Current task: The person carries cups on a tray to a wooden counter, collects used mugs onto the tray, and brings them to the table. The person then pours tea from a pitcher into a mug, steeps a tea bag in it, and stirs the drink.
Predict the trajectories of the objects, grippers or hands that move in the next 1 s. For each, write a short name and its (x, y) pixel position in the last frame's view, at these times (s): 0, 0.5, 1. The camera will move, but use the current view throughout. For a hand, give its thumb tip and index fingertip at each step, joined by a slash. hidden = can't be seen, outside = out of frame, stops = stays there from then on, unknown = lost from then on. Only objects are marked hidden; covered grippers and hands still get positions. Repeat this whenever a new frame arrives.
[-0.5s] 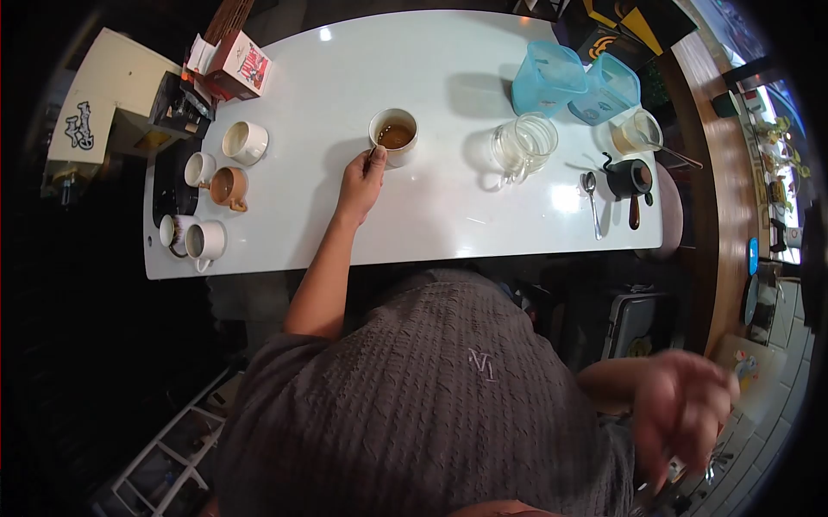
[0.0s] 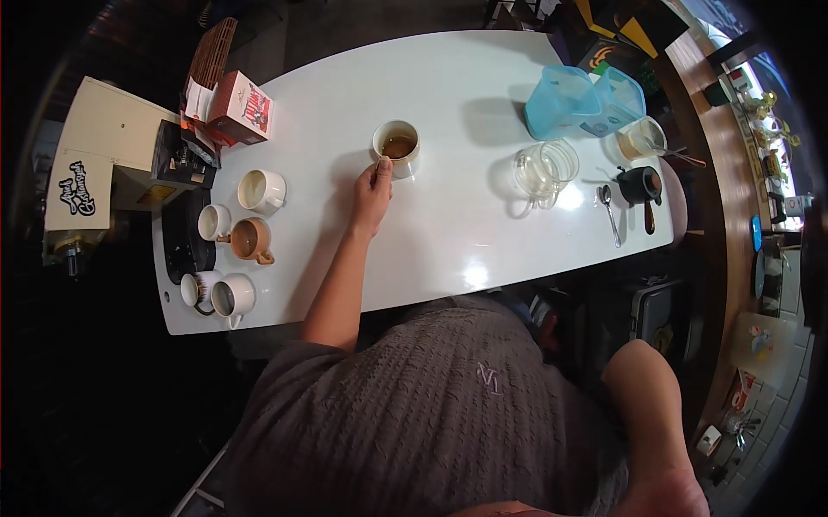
left hand: (385, 160)/(394, 177) (390, 168)/(390, 180) (343, 270)/(339, 267)
right hand: outside outside outside/(695, 502)

